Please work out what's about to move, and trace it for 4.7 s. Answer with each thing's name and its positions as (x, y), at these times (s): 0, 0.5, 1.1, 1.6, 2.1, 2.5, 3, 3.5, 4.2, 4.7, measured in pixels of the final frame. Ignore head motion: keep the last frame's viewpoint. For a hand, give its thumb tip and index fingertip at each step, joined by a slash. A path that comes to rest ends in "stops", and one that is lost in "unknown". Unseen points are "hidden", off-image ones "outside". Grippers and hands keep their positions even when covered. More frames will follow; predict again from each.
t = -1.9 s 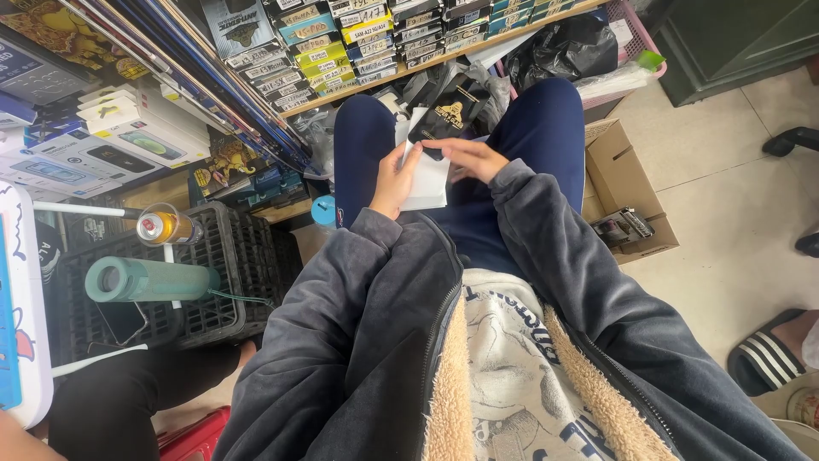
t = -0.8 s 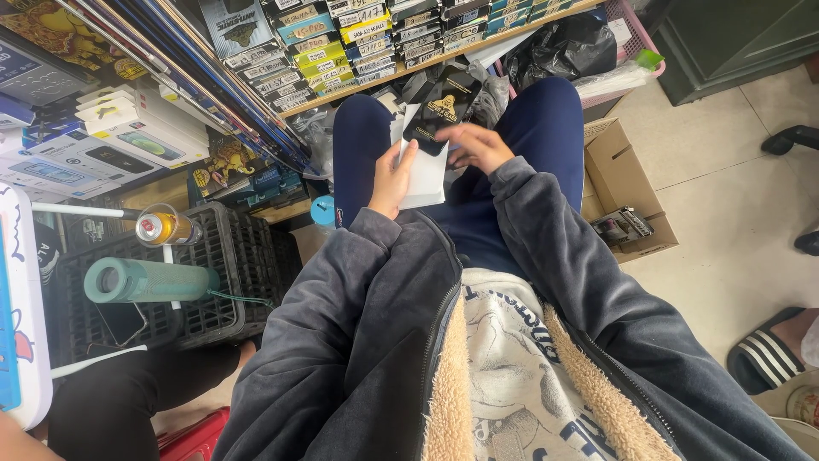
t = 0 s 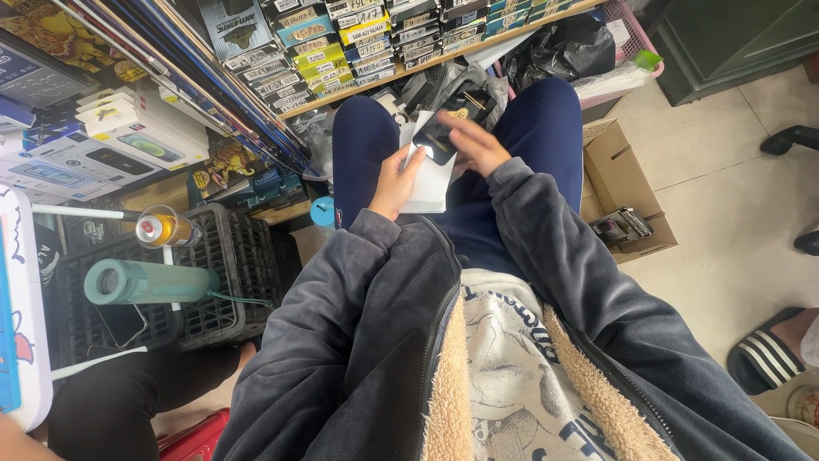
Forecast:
black screen protector with gold logo: (454, 123) (457, 122) (456, 125) (457, 126) (451, 119) (449, 119) (442, 114) (441, 113) (445, 117) (454, 119)
right hand: (449, 130)/(440, 114) (430, 162)/(419, 139) (454, 130)/(458, 95) (473, 114)/(478, 86) (442, 142)/(429, 131) (463, 120)/(469, 91) (447, 139)/(434, 134) (455, 125)/(450, 102) (473, 109)/(468, 92) (437, 162)/(422, 139)

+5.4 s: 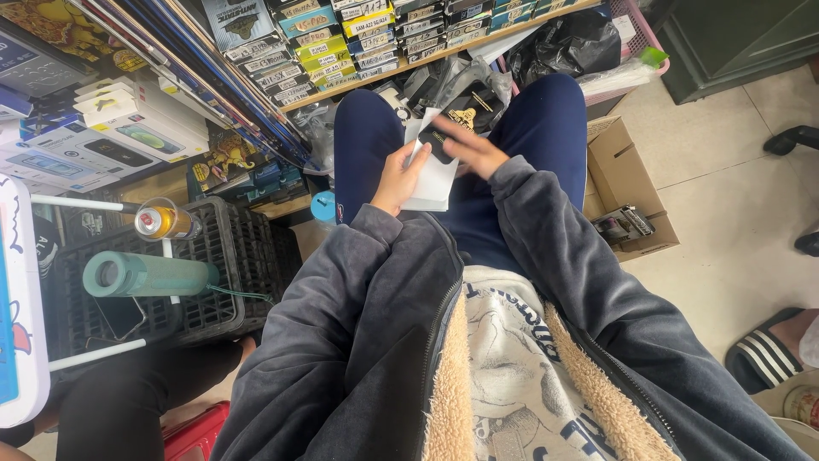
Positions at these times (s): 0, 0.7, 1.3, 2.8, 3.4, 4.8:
right hand: (442, 143)/(434, 119) (441, 143)/(432, 118) (457, 123)/(456, 96) (487, 101)/(504, 78) (467, 116)/(469, 118) (484, 119)/(497, 84)

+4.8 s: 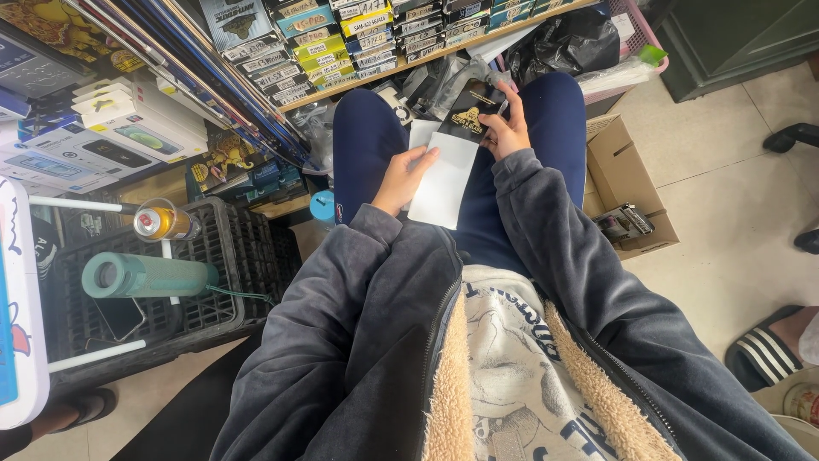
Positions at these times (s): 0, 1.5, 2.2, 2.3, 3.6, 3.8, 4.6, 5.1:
white protective sleeve: (443, 181) (476, 148) (640, 147) (641, 196) hidden hidden hidden hidden
stack of white sleeves: (417, 156) (449, 176) (428, 184) (424, 187) (422, 168) (426, 167) (435, 169) (441, 172)
left hand: (437, 150)/(443, 153) (455, 157)/(454, 148) (427, 174)/(442, 168) (424, 174)/(438, 173) (421, 151)/(434, 146) (421, 164)/(437, 147) (435, 158)/(429, 151) (452, 166)/(447, 163)
right hand: (484, 119)/(497, 84) (490, 116)/(497, 117) (682, 147)/(684, 152) (683, 192)/(702, 196) (610, 203)/(610, 197) (606, 118)/(603, 109) (478, 113)/(468, 121) (477, 114)/(478, 115)

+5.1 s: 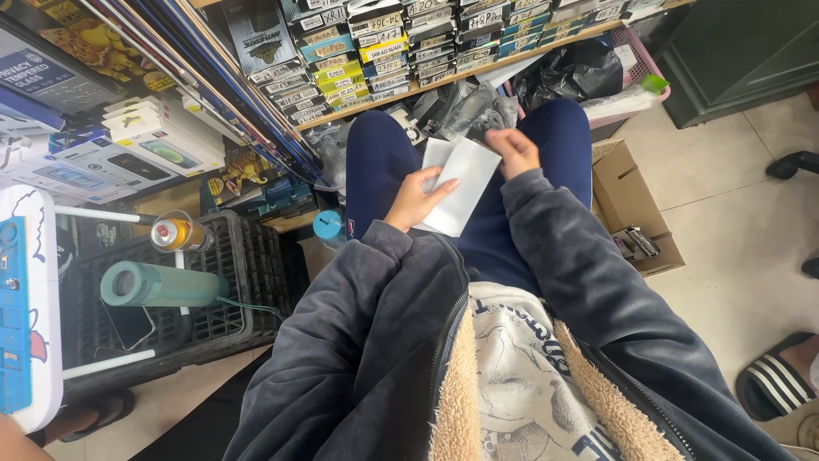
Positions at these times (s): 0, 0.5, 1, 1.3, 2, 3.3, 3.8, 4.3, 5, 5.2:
stack of white sleeves: (452, 187) (449, 186) (443, 192) (443, 190) (439, 188) (438, 187) (433, 185) (438, 188) (442, 192) (445, 193)
black screen protector with gold logo: hidden (507, 123) (479, 141) (475, 142) (467, 139) (466, 139) (453, 135) (462, 139) (469, 146) (471, 148)
left hand: (463, 181)/(458, 179) (454, 174)/(452, 177) (451, 169)/(452, 173) (451, 168)/(452, 171) (442, 165)/(445, 168) (439, 166)/(444, 169) (434, 159)/(438, 165) (439, 163)/(442, 169) (447, 169)/(450, 175) (451, 170)/(453, 173)
right hand: (488, 133)/(488, 134) (521, 117)/(519, 121) (492, 128)/(491, 135) (487, 132)/(487, 130) (452, 162)/(438, 150) (450, 171)/(436, 153) (455, 166)/(442, 146) (486, 131)/(492, 107) (484, 133)/(492, 107) (476, 136)/(483, 110)

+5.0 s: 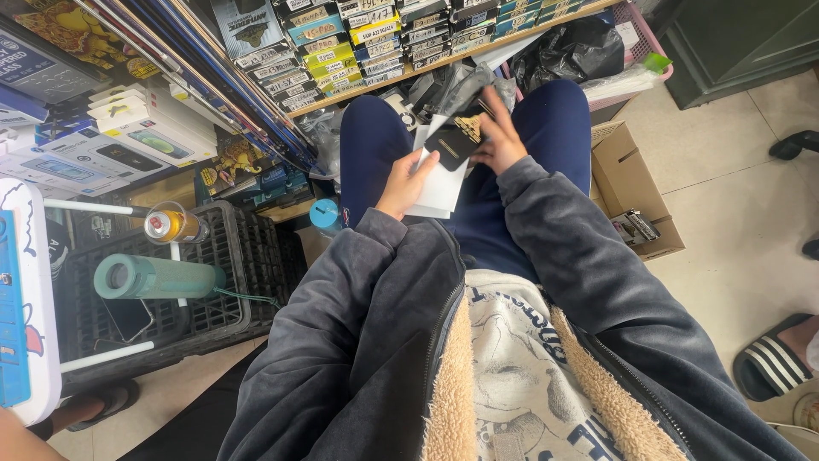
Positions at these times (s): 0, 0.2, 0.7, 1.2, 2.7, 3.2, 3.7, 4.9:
black screen protector with gold logo: (465, 129) (467, 131) (464, 129) (458, 122) (450, 114) (461, 122) stops
left hand: (442, 153)/(445, 160) (446, 155)/(449, 157) (442, 153)/(445, 156) (435, 149)/(440, 156) (430, 141)/(434, 151) (435, 149)/(439, 156) stops
right hand: (480, 115)/(488, 88) (472, 118)/(478, 91) (462, 127)/(462, 98) (445, 149)/(431, 134) (466, 128)/(456, 119) (442, 161)/(427, 142) (453, 138)/(454, 104) (479, 117)/(488, 86)

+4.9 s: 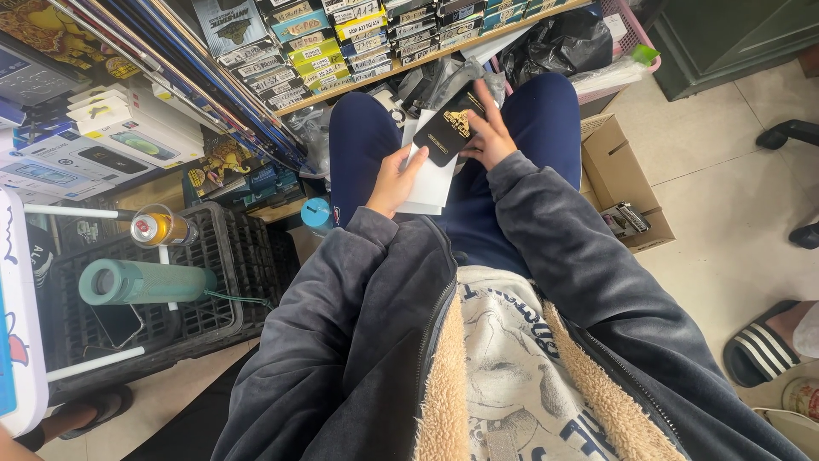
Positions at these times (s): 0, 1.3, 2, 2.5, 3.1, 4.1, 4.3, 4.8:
black screen protector with gold logo: (454, 123) (435, 105) (449, 117) (454, 126) (454, 124) (434, 105) (436, 106) (446, 119)
right hand: (470, 112)/(477, 81) (442, 145)/(427, 146) (435, 158)/(417, 137) (454, 126)/(462, 89) (471, 112)/(484, 81) (436, 160)/(421, 147) (438, 153)/(425, 151) (456, 123)/(455, 93)

